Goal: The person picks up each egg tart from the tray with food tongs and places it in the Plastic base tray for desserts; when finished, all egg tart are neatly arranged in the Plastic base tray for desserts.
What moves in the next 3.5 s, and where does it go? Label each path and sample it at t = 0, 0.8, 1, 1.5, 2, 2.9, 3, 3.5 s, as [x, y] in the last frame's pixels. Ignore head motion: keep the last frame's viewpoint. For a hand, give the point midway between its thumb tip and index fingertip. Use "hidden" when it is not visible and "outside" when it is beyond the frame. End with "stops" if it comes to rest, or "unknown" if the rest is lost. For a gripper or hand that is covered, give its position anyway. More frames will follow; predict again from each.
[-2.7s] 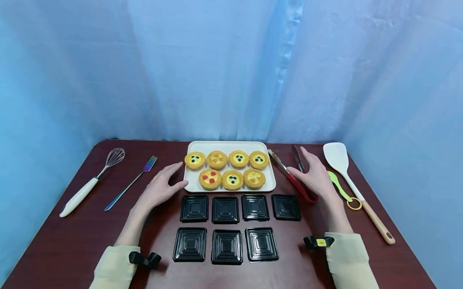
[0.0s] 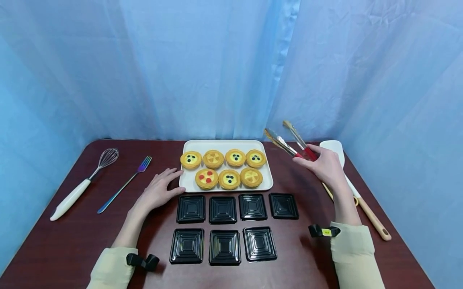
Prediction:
red-handled metal food tongs: [297, 148] [291, 160] [290, 161] [288, 165] [287, 166] [286, 166] [286, 166] [286, 160]
right hand: [303, 152] [294, 161] [293, 163] [291, 166] [290, 167] [289, 167] [290, 167] [288, 163]

